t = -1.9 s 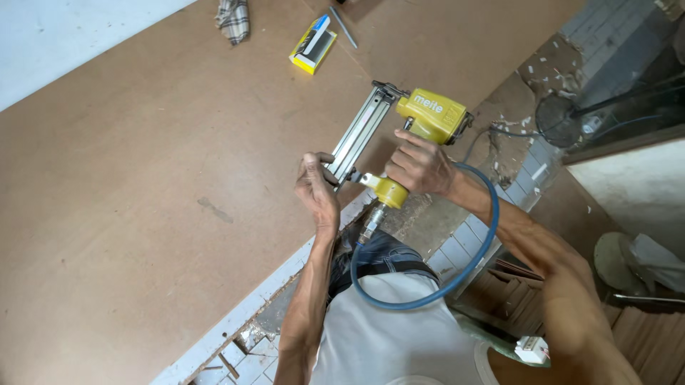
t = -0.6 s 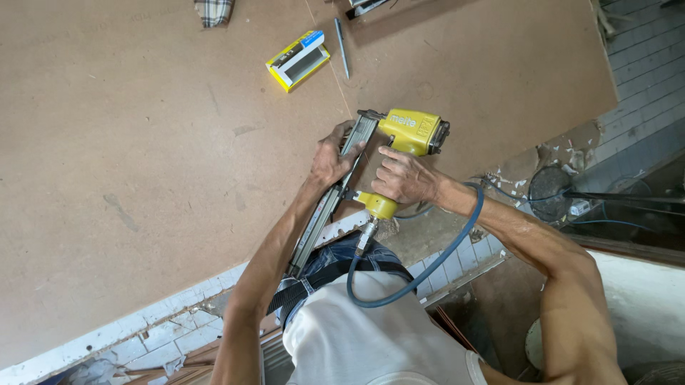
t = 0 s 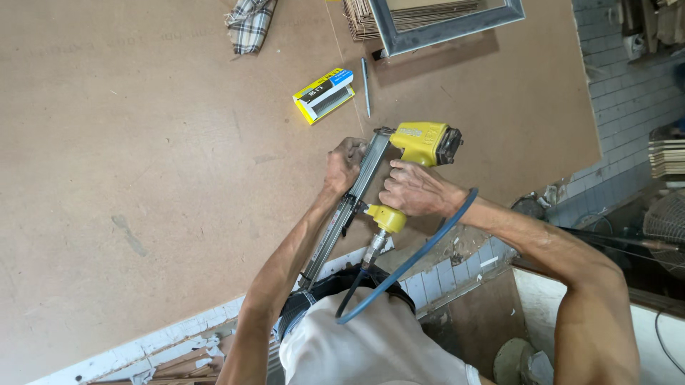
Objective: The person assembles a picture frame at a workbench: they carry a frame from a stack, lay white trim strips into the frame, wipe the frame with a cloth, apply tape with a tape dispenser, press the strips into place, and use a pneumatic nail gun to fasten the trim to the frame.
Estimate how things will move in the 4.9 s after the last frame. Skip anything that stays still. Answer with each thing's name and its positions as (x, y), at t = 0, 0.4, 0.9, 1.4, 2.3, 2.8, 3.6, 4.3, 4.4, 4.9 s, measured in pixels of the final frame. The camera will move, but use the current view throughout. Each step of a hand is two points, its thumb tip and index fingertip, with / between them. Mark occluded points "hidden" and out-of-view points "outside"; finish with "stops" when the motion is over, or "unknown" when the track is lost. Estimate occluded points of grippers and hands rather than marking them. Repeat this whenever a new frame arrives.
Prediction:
yellow pneumatic nail gun: (394, 169) (399, 182) (403, 180) (392, 181) (410, 165) stops
yellow and blue nail box: (324, 95) (324, 95) (330, 94) (340, 109) (367, 153) (491, 335) (436, 254) (355, 149) (350, 131) (347, 110)
left hand: (366, 140)/(366, 134) (337, 110)/(335, 93) (341, 113)/(346, 79) (340, 138)/(334, 102) (348, 169)/(343, 143) (461, 339)/(476, 325) (414, 278)/(430, 254) (345, 160)/(346, 138) (341, 141)/(342, 121) (340, 126)/(338, 106)
right hand: (393, 203)/(397, 199) (396, 209)/(395, 204) (389, 200)/(393, 199) (373, 203)/(369, 198) (374, 333)/(376, 323) (452, 332)/(455, 322) (427, 256)/(424, 246) (404, 203)/(407, 192) (400, 195)/(406, 186) (383, 179)/(394, 173)

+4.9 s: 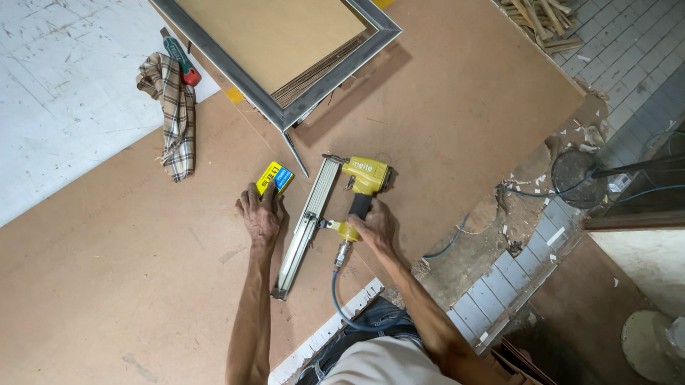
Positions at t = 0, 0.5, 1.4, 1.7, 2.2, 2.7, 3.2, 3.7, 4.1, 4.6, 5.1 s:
yellow pneumatic nail gun: (353, 199) (374, 176) (366, 173) (366, 173) (366, 173) (366, 173) (366, 173) (366, 173) (366, 173) hidden hidden
grey picture frame with glass: (273, 37) (273, 37) (253, 16) (254, 17) (308, 128) (177, 298) (124, 355) (132, 347) hidden hidden hidden
left hand: (282, 192)/(273, 176) (283, 196)/(273, 181) (287, 201)/(273, 185) (287, 200)/(271, 187) (181, 107)/(184, 107) outside outside outside (437, 255)/(432, 246) (527, 172)/(523, 163) (564, 79)/(561, 71)
right hand: (349, 220)/(362, 208) (373, 138)/(382, 122) (330, 86)/(336, 73) (333, 82)/(338, 73) (419, 194)/(420, 174) (343, 235)/(335, 213) (242, 249)/(232, 236) (351, 321)/(340, 304) (498, 297)/(492, 285) (598, 214)/(592, 209) (622, 95)/(616, 91)

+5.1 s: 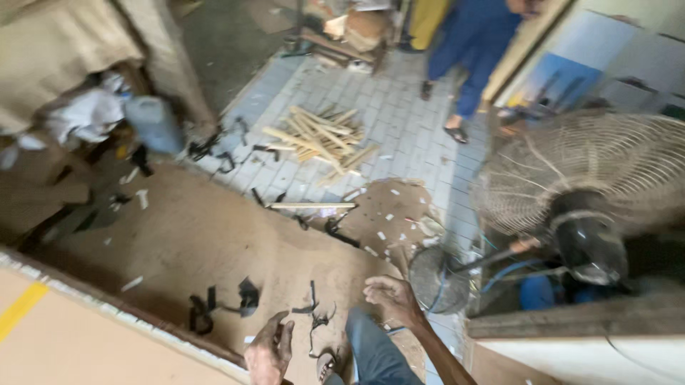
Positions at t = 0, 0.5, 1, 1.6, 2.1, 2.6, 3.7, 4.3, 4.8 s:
left hand: (290, 322)/(283, 310) (231, 273)/(223, 273) (142, 193)/(137, 192) outside outside outside outside outside outside
right hand: (371, 292)/(367, 283) (272, 179)/(266, 176) (165, 140)/(158, 139) (19, 35)/(14, 34) outside outside outside outside outside

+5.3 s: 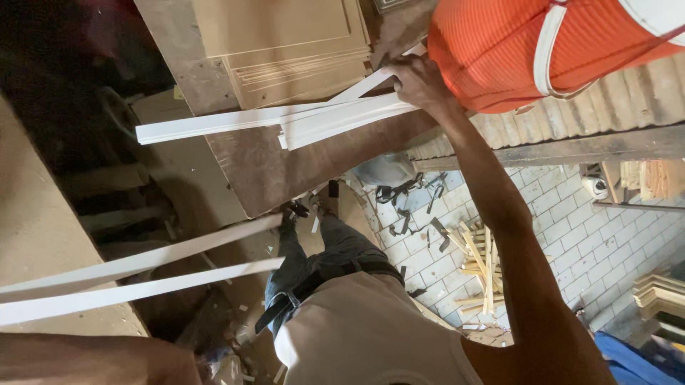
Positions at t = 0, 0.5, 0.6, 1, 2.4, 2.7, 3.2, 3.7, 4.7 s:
long white trim strips: (96, 289) (132, 300) (137, 301) (141, 289) outside outside outside outside outside
short white trim strips: (348, 120) (362, 109) (365, 119) (352, 144) (273, 266) outside outside outside outside
left hand: outside (18, 292)/(43, 263) (35, 293)/(59, 265) (66, 281)/(109, 249) outside outside outside outside outside
right hand: (393, 80)/(380, 65) (379, 66)/(382, 56) (385, 55)/(389, 49) (366, 115)/(367, 110) (297, 234)/(281, 231) outside outside outside outside

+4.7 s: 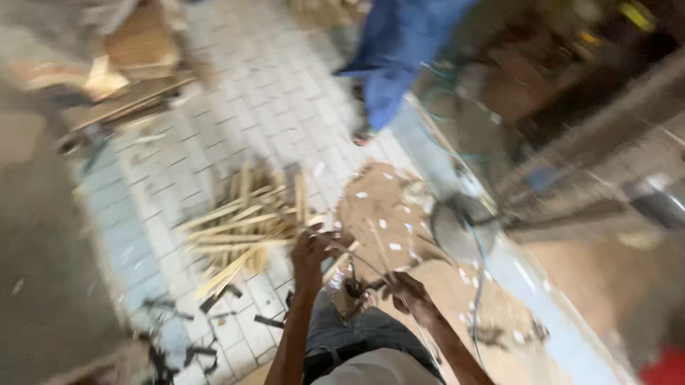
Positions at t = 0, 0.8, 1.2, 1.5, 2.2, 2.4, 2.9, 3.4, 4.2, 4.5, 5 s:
long white trim strips: (337, 248) (432, 99) (441, 73) (438, 18) outside outside outside outside (406, 105) (454, 233) (575, 345)
short white trim strips: (380, 257) (464, 141) (468, 122) (461, 60) outside outside (536, 12) (531, 22) (477, 129) (444, 193) (527, 320)
blue-grey tape dispenser: hidden hidden hidden hidden hidden hidden outside outside (398, 201) (410, 272) outside
left hand: (324, 239)/(322, 227) (438, 105)/(438, 98) (446, 83)/(448, 77) (477, 78)/(477, 77) outside (542, 3)/(537, 7) (548, 34)/(542, 35) (533, 47)/(528, 45) (453, 102)/(455, 110) (450, 170)/(453, 177) (511, 304)/(503, 301)
right hand: (414, 290)/(382, 283) (469, 174)/(452, 170) (461, 141)/(456, 148) (456, 94)/(460, 96) (671, 12)/(650, 1) outside outside outside (395, 185)/(382, 198) (408, 253)/(391, 264) (434, 381)/outside

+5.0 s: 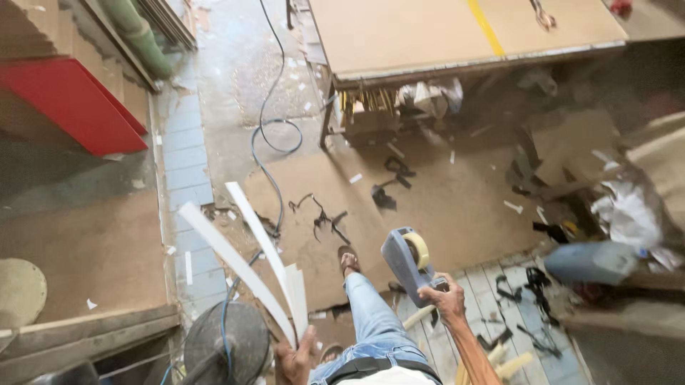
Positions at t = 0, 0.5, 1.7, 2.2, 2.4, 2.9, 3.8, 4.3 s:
long white trim strips: (262, 267) (171, 165) outside outside outside outside outside outside
short white trim strips: (296, 303) (213, 189) outside outside outside outside outside outside
blue-grey tape dispenser: (411, 263) (347, 46) outside outside stops
left hand: (310, 326)/(312, 328) (211, 201)/(228, 216) outside outside outside outside outside outside
right hand: (416, 282)/(425, 268) (361, 76)/(371, 66) outside outside outside outside outside outside

